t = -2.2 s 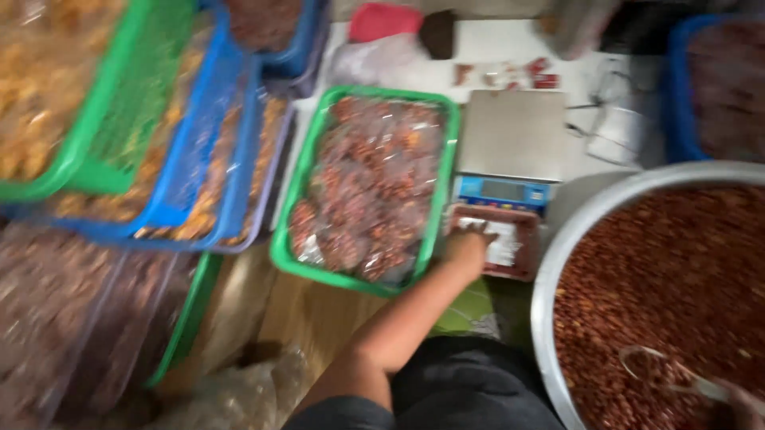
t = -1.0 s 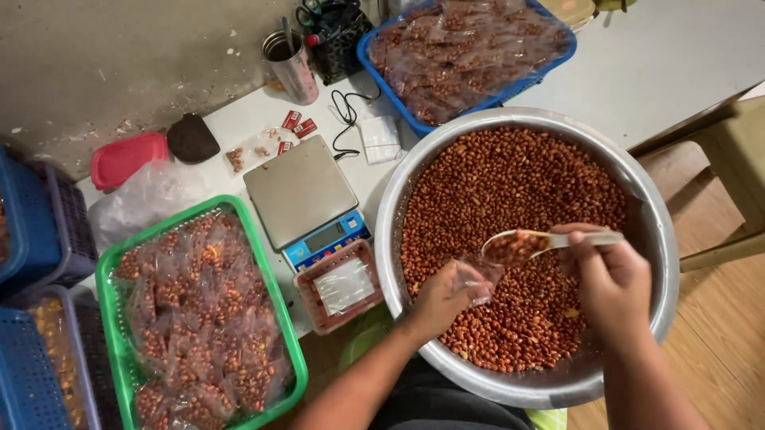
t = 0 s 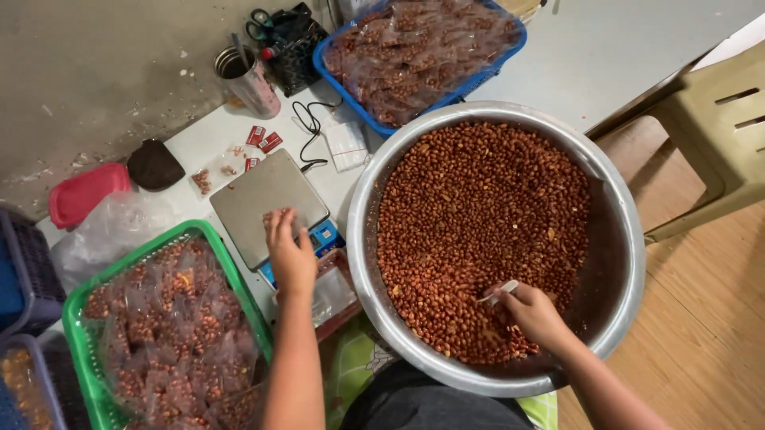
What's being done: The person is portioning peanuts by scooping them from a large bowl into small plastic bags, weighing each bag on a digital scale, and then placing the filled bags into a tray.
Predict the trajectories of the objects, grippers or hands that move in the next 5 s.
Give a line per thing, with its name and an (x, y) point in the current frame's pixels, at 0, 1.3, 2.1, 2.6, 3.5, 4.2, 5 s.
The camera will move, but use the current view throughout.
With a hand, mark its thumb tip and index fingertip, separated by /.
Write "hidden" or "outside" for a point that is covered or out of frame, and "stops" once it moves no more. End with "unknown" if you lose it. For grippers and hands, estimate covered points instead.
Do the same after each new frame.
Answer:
white plastic soup spoon: (497, 294) (482, 244) (499, 222) (528, 237) (544, 254) (522, 271) (529, 272)
small clear peanut bag: (285, 227) (271, 227) (271, 227) (271, 227) (418, 268) (242, 205) (226, 205)
small clear peanut bag: hidden (417, 285) (436, 277) (256, 221) (257, 220) (257, 220) (421, 275)
left hand: (304, 229)/(294, 211) (427, 284)/(427, 284) (436, 270)/(445, 270) (302, 215)/(276, 205) (413, 257)/(421, 249) (284, 203)/(262, 192) (417, 252)/(438, 238)
right hand: (499, 287)/(493, 296) (508, 228)/(491, 232) (529, 211)/(512, 210) (557, 226)/(543, 224) (575, 246)/(561, 241) (546, 259)/(534, 258) (557, 262)/(546, 258)

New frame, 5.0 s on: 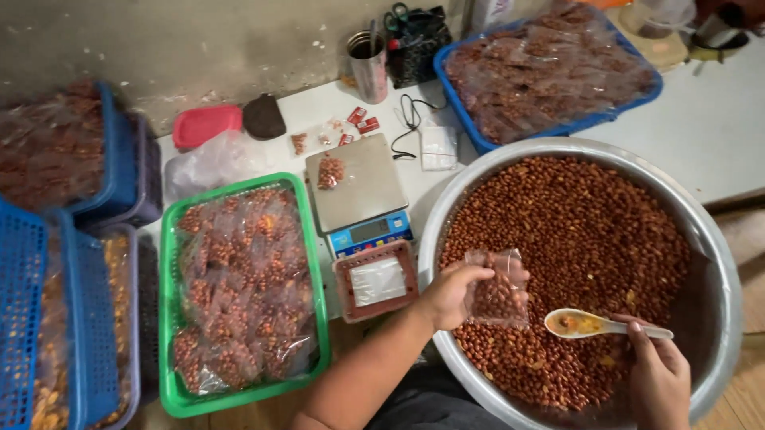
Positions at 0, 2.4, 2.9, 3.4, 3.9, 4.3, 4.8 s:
white plastic soup spoon: (598, 325) (558, 302) (539, 299) (543, 307) (568, 303) (583, 289) (562, 293)
small clear peanut bag: (496, 289) (203, 345) hidden hidden hidden hidden hidden
small clear peanut bag: hidden hidden hidden (370, 256) (492, 300) (498, 299) (522, 305)
left hand: (492, 268)/(516, 261) (229, 320)/(204, 316) (386, 306)/(390, 277) (373, 255)/(376, 247) (486, 285)/(501, 300) (497, 284)/(513, 291) (531, 327)/(523, 302)
right hand: (633, 324)/(620, 317) (586, 291)/(582, 284) (542, 298)/(536, 297) (570, 297)/(558, 298) (597, 292)/(584, 293) (617, 279)/(602, 277) (591, 306)/(571, 296)

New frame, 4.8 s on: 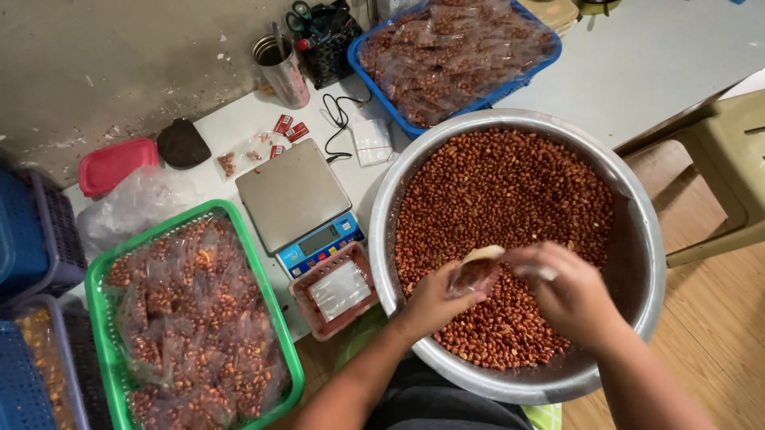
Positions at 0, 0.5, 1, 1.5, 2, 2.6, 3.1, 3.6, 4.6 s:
white plastic soup spoon: (502, 259) (515, 300) (500, 276) (495, 266) (496, 265) (505, 243) (512, 231) (503, 267) (517, 244)
small clear peanut bag: (472, 278) (340, 203) (307, 206) (307, 206) (307, 206) (307, 206) (307, 206) (307, 206) (466, 279)
small clear peanut bag: hidden hidden hidden hidden (328, 280) (439, 278) (455, 291) (283, 204) (282, 198)
left hand: (484, 297)/(474, 274) (343, 200)/(349, 198) (347, 296)/(341, 285) (321, 258)/(317, 251) (341, 285)/(340, 279) (452, 292)/(448, 274) (461, 285)/(472, 270) (329, 210)/(316, 192) (476, 300)/(476, 252)
right hand: (530, 266)/(511, 260) (520, 294)/(512, 302) (521, 261)/(508, 265) (518, 252)/(502, 255) (519, 250)/(504, 253) (535, 232)/(517, 232) (535, 242)/(524, 232) (526, 258)/(512, 259) (546, 249)/(536, 236)

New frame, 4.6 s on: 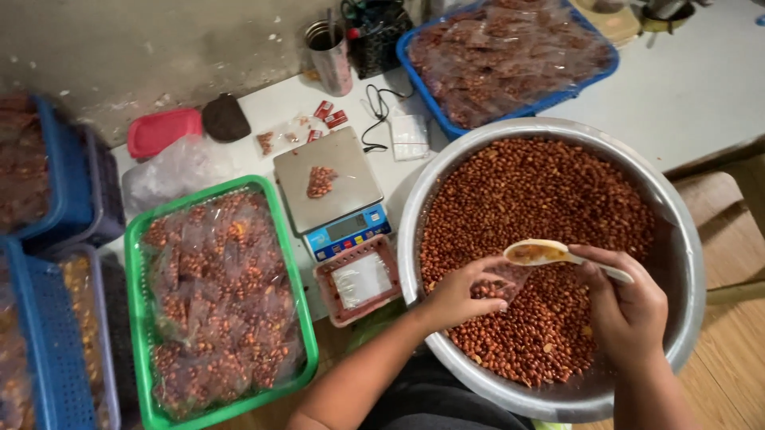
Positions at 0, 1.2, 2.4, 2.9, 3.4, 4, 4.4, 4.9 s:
white plastic soup spoon: (557, 254) (558, 262) (554, 264) (538, 258) (526, 253) (507, 291) (518, 276) (530, 266)
small clear peanut bag: (497, 284) (328, 201) (312, 195) (162, 349) (153, 352) (171, 346) stops
small clear peanut bag: (323, 182) (440, 235) hidden hidden hidden hidden hidden hidden
small clear peanut bag: hidden hidden hidden hidden hidden hidden (350, 256) (438, 270)
left hand: (504, 307)/(508, 259) (426, 230)/(430, 202) (350, 202)/(339, 189) (179, 313)/(187, 307) (189, 333)/(153, 328) (367, 284)/(361, 270) (353, 249)/(363, 249) (429, 255)/(450, 260)

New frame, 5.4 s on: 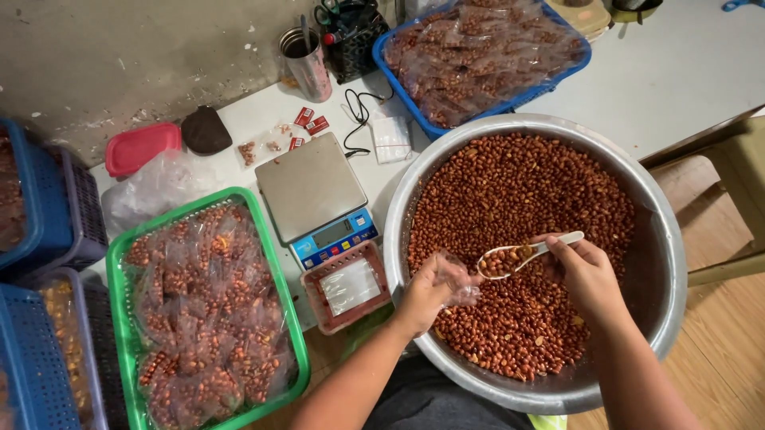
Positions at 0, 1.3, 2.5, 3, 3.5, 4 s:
white plastic soup spoon: (524, 254) (515, 295) (528, 257) (507, 264) (554, 264) (543, 289)
small clear peanut bag: (457, 281) (325, 206) (325, 206) (325, 206) (338, 203) (350, 201)
small clear peanut bag: hidden hidden (424, 270) (479, 281) (316, 192) (306, 194)
left hand: (462, 273)/(464, 277) (353, 221)/(337, 196) (422, 261)/(433, 270) (491, 298)/(488, 287) (326, 188)/(334, 184) (328, 194)/(333, 194)
right hand: (550, 239)/(537, 241) (531, 279)/(517, 286) (554, 245)/(540, 245) (545, 277)/(520, 266) (585, 271)/(573, 258) (568, 281)/(561, 281)

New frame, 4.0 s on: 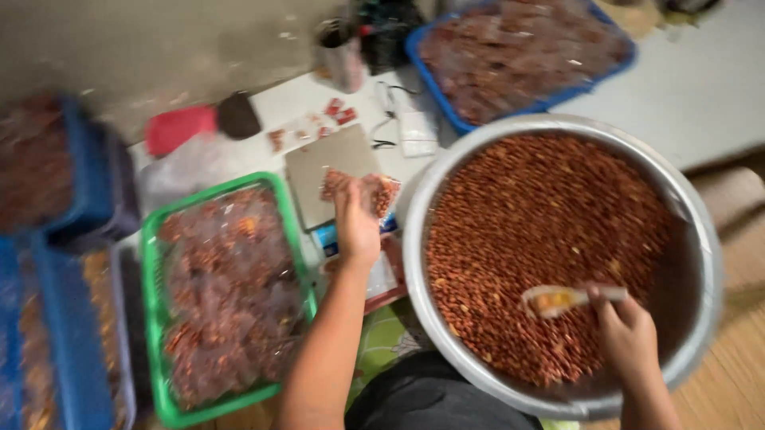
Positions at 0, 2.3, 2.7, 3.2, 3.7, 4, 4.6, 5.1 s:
white plastic soup spoon: (568, 299) hidden (502, 255) (531, 281) (543, 263) (527, 267) (550, 311) (540, 284)
small clear peanut bag: (335, 185) (176, 266) hidden hidden hidden hidden hidden hidden
small clear peanut bag: hidden hidden hidden (363, 253) (468, 289) (495, 285) (358, 198) (342, 197)
left hand: (356, 187)/(361, 187) (196, 255)/(174, 259) (373, 285)/(367, 270) (362, 256)/(369, 252) (474, 284)/(474, 284) (504, 308)/(507, 284) (368, 193)/(373, 188) (359, 285)/(367, 271)

